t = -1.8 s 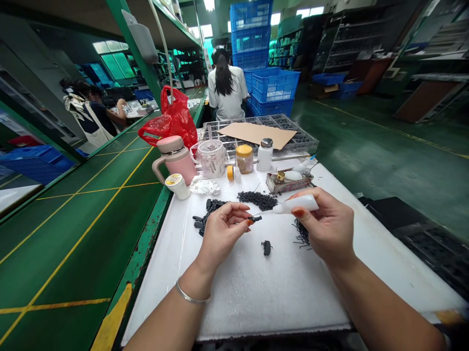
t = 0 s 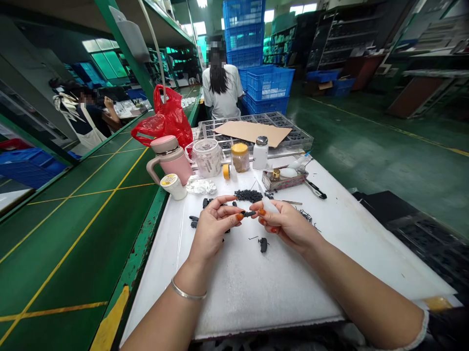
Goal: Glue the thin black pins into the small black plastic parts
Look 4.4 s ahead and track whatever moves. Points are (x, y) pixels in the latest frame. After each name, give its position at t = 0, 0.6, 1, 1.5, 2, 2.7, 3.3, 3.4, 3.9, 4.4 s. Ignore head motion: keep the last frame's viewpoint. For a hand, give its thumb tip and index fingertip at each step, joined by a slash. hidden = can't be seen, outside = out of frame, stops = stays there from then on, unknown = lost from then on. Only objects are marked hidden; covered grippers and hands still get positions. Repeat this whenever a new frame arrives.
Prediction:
white glue bottle: (270, 207) (254, 237) (265, 214) (287, 209) (276, 224) (273, 215) (275, 214) (275, 213) (307, 190) (312, 190)
small black plastic part: (248, 214) (238, 214) (238, 214) (238, 214) (238, 214) (238, 214) (238, 214) (238, 214) (238, 214) hidden
small black plastic part: hidden (209, 191) (221, 198) (241, 208) (247, 212) (253, 210) (252, 210) (252, 210) (286, 195) (292, 189)
thin black pin: (253, 238) (252, 225) (252, 217) (257, 214) (256, 217) (253, 215) (250, 213) (250, 213) hidden hidden
left hand: (244, 213)/(235, 198) (209, 198)/(201, 187) (222, 204)/(217, 191) (245, 216)/(241, 206) (250, 219)/(246, 210) (253, 218)/(246, 205) (251, 218)/(245, 211) (251, 218)/(246, 212) (219, 201)/(218, 200) (259, 209)/(264, 213)
right hand: (257, 212)/(253, 208) (254, 238)/(253, 240) (254, 217)/(252, 220) (263, 209)/(264, 213) (265, 217)/(260, 221) (257, 214)/(259, 219) (254, 215)/(257, 218) (252, 215)/(257, 217) (286, 189)/(290, 190) (293, 184)/(296, 187)

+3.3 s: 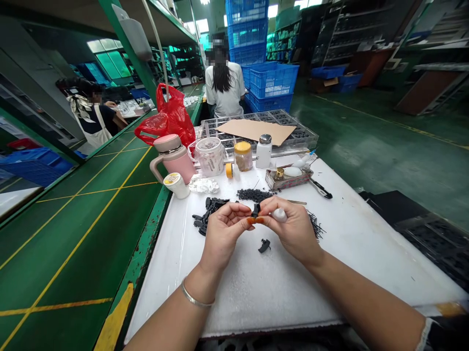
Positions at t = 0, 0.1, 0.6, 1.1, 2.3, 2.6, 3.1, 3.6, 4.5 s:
white glue bottle: (279, 214) (279, 213) (313, 190) (318, 190) (298, 205) (294, 212) (291, 214) (290, 207) (289, 210)
small black plastic part: (256, 210) (256, 210) (291, 194) (297, 188) (273, 203) (269, 208) stops
thin black pin: (254, 214) (254, 213) hidden hidden (272, 207) (268, 211) stops
left hand: (255, 218)/(249, 211) (255, 218)/(249, 212) (222, 201)/(221, 200) (262, 209)/(268, 213) (258, 209)/(256, 203) (260, 212)/(258, 209) stops
right hand: (257, 215)/(261, 219) (256, 215)/(261, 218) (291, 189)/(295, 190) (299, 183)/(302, 187) (275, 206)/(278, 210) (272, 211)/(277, 215) stops

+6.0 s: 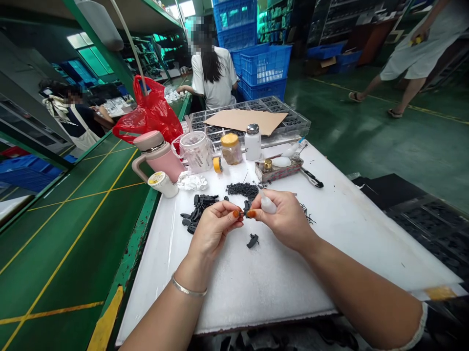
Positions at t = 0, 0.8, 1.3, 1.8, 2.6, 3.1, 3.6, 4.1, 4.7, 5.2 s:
white glue bottle: (267, 205) (265, 200) (265, 200) (261, 207) (288, 204) (282, 222) (274, 203) (263, 213) (265, 202) (265, 207)
small black plastic part: (247, 208) (244, 206) (246, 209) (251, 222) stops
small black plastic part: hidden hidden hidden hidden hidden (222, 202) (234, 210) (241, 213) stops
thin black pin: (244, 212) (242, 208) (244, 210) (246, 223) (250, 223) (250, 223) (250, 223) hidden hidden hidden
thin black pin: hidden hidden hidden hidden hidden hidden (249, 208) (247, 218) (245, 216) (243, 218)
tiny black plastic cap: (241, 213) (239, 208) (242, 210) (243, 223) (247, 223) (247, 223) (247, 223) hidden hidden hidden
left hand: (243, 212)/(239, 211) (242, 211)/(239, 206) (244, 212)/(241, 209) (230, 202)/(231, 200) (219, 218)/(222, 215) (223, 204)/(221, 200) (236, 211)/(238, 198) (245, 215)/(243, 207) (244, 215)/(243, 209) (242, 215)/(240, 210)
right hand: (249, 210)/(254, 213) (246, 208)/(249, 209) (247, 206)/(245, 203) (248, 216)/(246, 216) (285, 215)/(288, 217) (288, 229)/(288, 231) (258, 209)/(251, 209) (254, 215)/(251, 214) (250, 212)/(254, 210) (246, 215)/(254, 214)

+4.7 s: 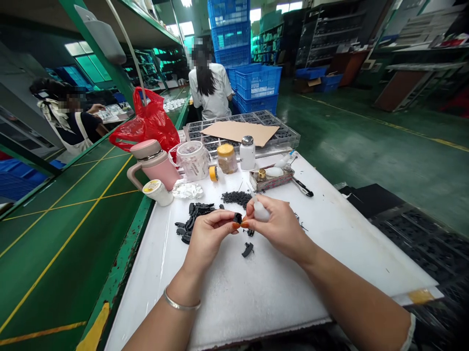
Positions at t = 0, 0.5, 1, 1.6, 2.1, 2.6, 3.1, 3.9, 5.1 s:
white glue bottle: (260, 211) (259, 216) (256, 222) (256, 220) (255, 223) (256, 218) (252, 225) (257, 221) (254, 222)
right hand: (246, 220)/(250, 218) (242, 223)/(250, 222) (246, 223)/(248, 229) (246, 223)/(252, 230) (246, 227)/(257, 233) (245, 226)/(256, 229) (244, 229)/(251, 236) (249, 222)/(242, 226) (250, 225)/(249, 224)

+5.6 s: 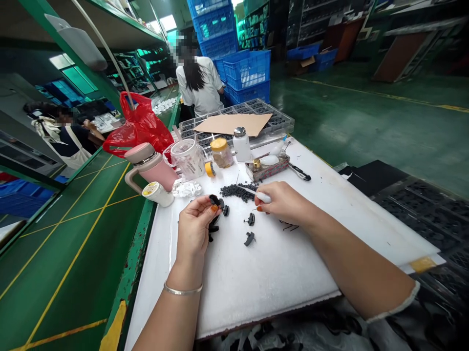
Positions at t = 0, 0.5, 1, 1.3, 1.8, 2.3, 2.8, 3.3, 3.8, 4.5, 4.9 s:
white glue bottle: (263, 197) (281, 181) (276, 181) (266, 202) (259, 215) (256, 204) (253, 206) (249, 203) (250, 203) (246, 214) (249, 206)
small black plastic part: (215, 201) (211, 200) (219, 204) (222, 205) (223, 205) (224, 206) (219, 203) (219, 205) (223, 207) (221, 206) (222, 210)
thin metal needle tool: (275, 190) (274, 190) (260, 184) (242, 202) (240, 213) (238, 210) (234, 206) (231, 210) (235, 211) (230, 213) (232, 214)
left hand: (220, 207)/(214, 199) (216, 206)/(209, 199) (221, 209)/(219, 204) (225, 211)/(224, 204) (229, 213)/(226, 203) (226, 209)/(223, 204) (220, 204)/(212, 194) (220, 206)/(211, 193) (221, 209)/(213, 194) stops
right hand: (262, 208)/(258, 209) (278, 192)/(275, 186) (261, 186)/(259, 182) (249, 205)/(243, 203) (252, 216)/(242, 214) (244, 210)/(246, 220) (242, 206)/(243, 211) (234, 215)/(239, 211) (235, 210)/(242, 220) (237, 217)/(240, 223) (236, 213)/(241, 221)

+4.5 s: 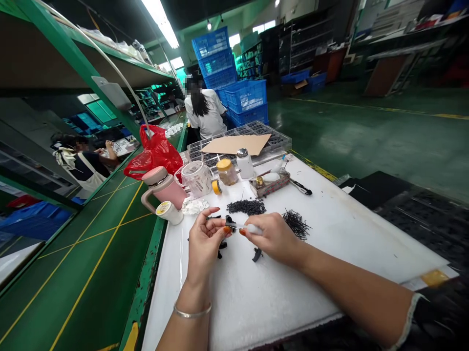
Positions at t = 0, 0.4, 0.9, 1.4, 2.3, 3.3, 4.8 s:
white glue bottle: (254, 229) (256, 221) (252, 222) (254, 230) (255, 224) (259, 215) (261, 231)
left hand: (230, 225)/(218, 210) (231, 227)/(220, 209) (226, 229)/(219, 210) (223, 232)/(218, 212) (227, 228)/(219, 208) (232, 226)/(229, 220) (233, 229)/(230, 220)
right hand: (245, 232)/(248, 238) (244, 228)/(249, 236) (242, 229)/(245, 234) (239, 234)/(246, 239) (240, 231)/(246, 233) (243, 224)/(248, 220) (250, 231)/(249, 233)

